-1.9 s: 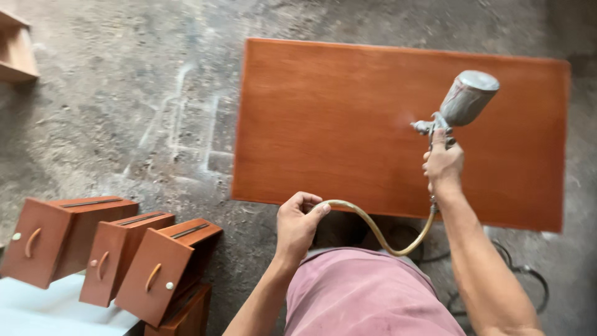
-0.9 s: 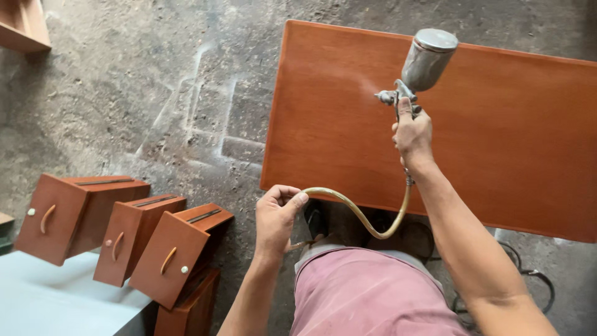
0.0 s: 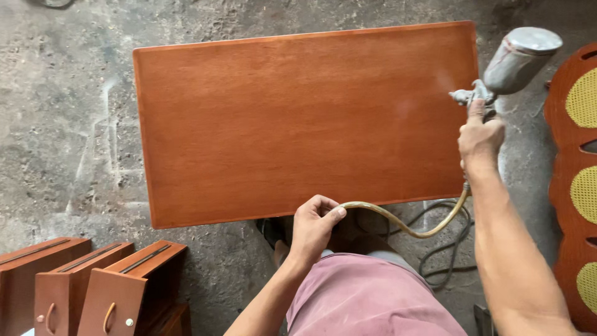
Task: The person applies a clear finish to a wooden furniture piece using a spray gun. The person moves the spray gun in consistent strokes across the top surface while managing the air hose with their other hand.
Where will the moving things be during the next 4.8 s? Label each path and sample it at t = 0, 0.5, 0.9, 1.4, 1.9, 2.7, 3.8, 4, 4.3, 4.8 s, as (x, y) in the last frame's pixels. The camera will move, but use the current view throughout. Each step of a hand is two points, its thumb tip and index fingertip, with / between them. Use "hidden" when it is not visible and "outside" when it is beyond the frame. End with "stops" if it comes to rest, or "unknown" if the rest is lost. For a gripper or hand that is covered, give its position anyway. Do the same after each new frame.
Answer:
metal spray gun with cup: (497, 84) (453, 81) (294, 85) (170, 84) (295, 68) (506, 57) (245, 73) (187, 75) (139, 61) (173, 62)
yellowish air hose: (407, 229) (373, 233) (262, 246) (196, 242) (278, 229) (424, 214) (209, 232) (191, 233) (176, 210) (183, 224)
left hand: (343, 208)/(339, 209) (312, 222)/(308, 221) (198, 236)/(194, 233) (129, 248)/(125, 244) (214, 216)/(212, 215) (357, 204)/(352, 205) (130, 218)/(126, 216) (113, 225)/(111, 224) (113, 225)/(113, 225) (116, 225)/(116, 225)
right hand: (479, 98)/(467, 119) (441, 93)/(434, 113) (288, 99)/(291, 119) (175, 104)/(185, 121) (288, 86)/(295, 106) (485, 73)/(477, 93) (240, 90)/(247, 110) (188, 99)/(205, 116) (147, 86)/(177, 96) (179, 79)/(193, 99)

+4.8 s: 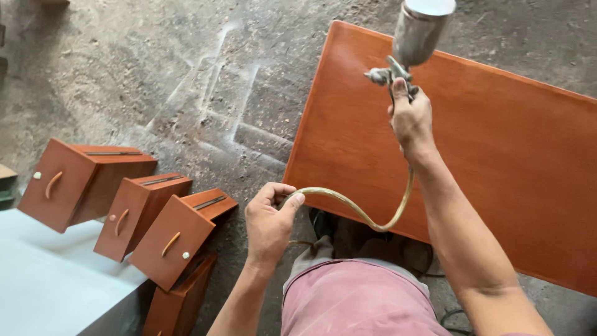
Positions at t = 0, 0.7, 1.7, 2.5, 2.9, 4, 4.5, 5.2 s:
metal spray gun with cup: (409, 58) (582, 120) outside (426, 138) (478, 168) outside (438, 191) (496, 236)
yellowish air hose: (368, 221) (485, 263) outside (380, 285) (411, 296) outside (356, 308) (401, 335)
left hand: (300, 194)/(296, 192) (419, 219)/(411, 219) (534, 269)/(522, 265) (323, 232)/(318, 228) (366, 235)/(360, 230) (439, 276)/(431, 267) (319, 245)/(314, 239) (371, 263)/(366, 257)
right hand: (406, 77)/(398, 99) (566, 130)/(544, 147) outside (417, 162)/(404, 175) (460, 189)/(451, 207) (591, 262)/(564, 268) (424, 211)/(410, 217) (473, 254)/(462, 268)

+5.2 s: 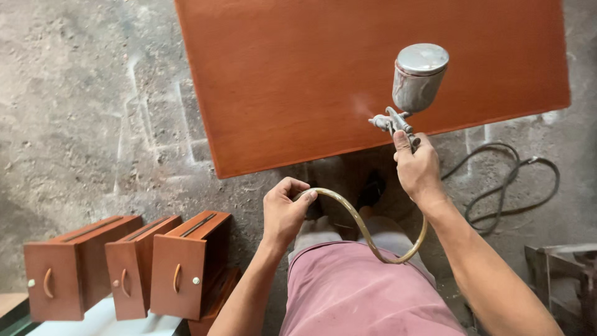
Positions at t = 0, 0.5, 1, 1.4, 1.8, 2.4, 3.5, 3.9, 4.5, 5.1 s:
metal spray gun with cup: (409, 103) (561, 91) (568, 91) (408, 112) (341, 124) (319, 146) (366, 142) (491, 140) outside outside
yellowish air hose: (369, 241) (460, 229) (476, 230) (356, 251) (312, 264) (319, 265) (362, 263) (420, 257) (518, 245) outside
left hand: (312, 192)/(308, 189) (397, 183)/(389, 180) (412, 190)/(404, 187) (303, 205)/(297, 200) (261, 220)/(257, 216) (273, 216)/(268, 213) (319, 207)/(314, 203) (380, 200)/(374, 195) (469, 189)/(460, 186) (536, 165)/(524, 164)
right hand: (398, 131)/(401, 150) (534, 114)/(524, 132) (545, 113)/(531, 137) (397, 137)/(394, 149) (332, 151)/(333, 162) (316, 180)/(328, 188) (372, 179)/(378, 190) (474, 171)/(473, 183) outside outside

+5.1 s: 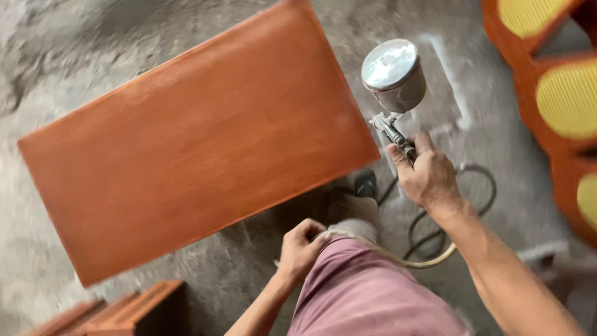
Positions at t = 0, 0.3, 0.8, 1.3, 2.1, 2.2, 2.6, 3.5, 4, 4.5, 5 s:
metal spray gun with cup: (395, 103) (351, 63) (324, 50) outside (233, 16) (248, 15) outside outside outside outside (235, 5)
yellowish air hose: (392, 258) (403, 232) (432, 188) (487, 99) (412, 28) (428, 4) outside outside outside outside outside
left hand: (329, 236)/(324, 235) (334, 241)/(329, 239) (380, 255)/(370, 254) (464, 195)/(459, 202) (517, 77)/(521, 91) (558, 12)/(565, 25) outside outside outside outside outside
right hand: (392, 148)/(408, 145) (369, 110)/(372, 103) (372, 78)/(365, 81) outside outside/(289, 9) outside/(298, 3) outside outside outside outside outside

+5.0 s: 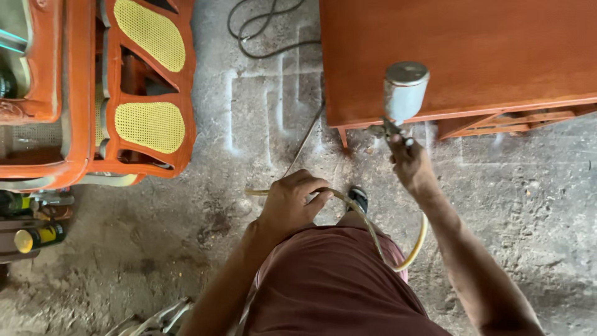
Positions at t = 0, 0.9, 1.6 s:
metal spray gun with cup: (401, 112) (564, 107) outside
yellowish air hose: (377, 243) (456, 233) (596, 222)
left hand: (329, 194)/(327, 186) (407, 172)/(404, 165) (516, 164)/(509, 160)
right hand: (396, 136)/(392, 154) (544, 128)/(525, 149) outside

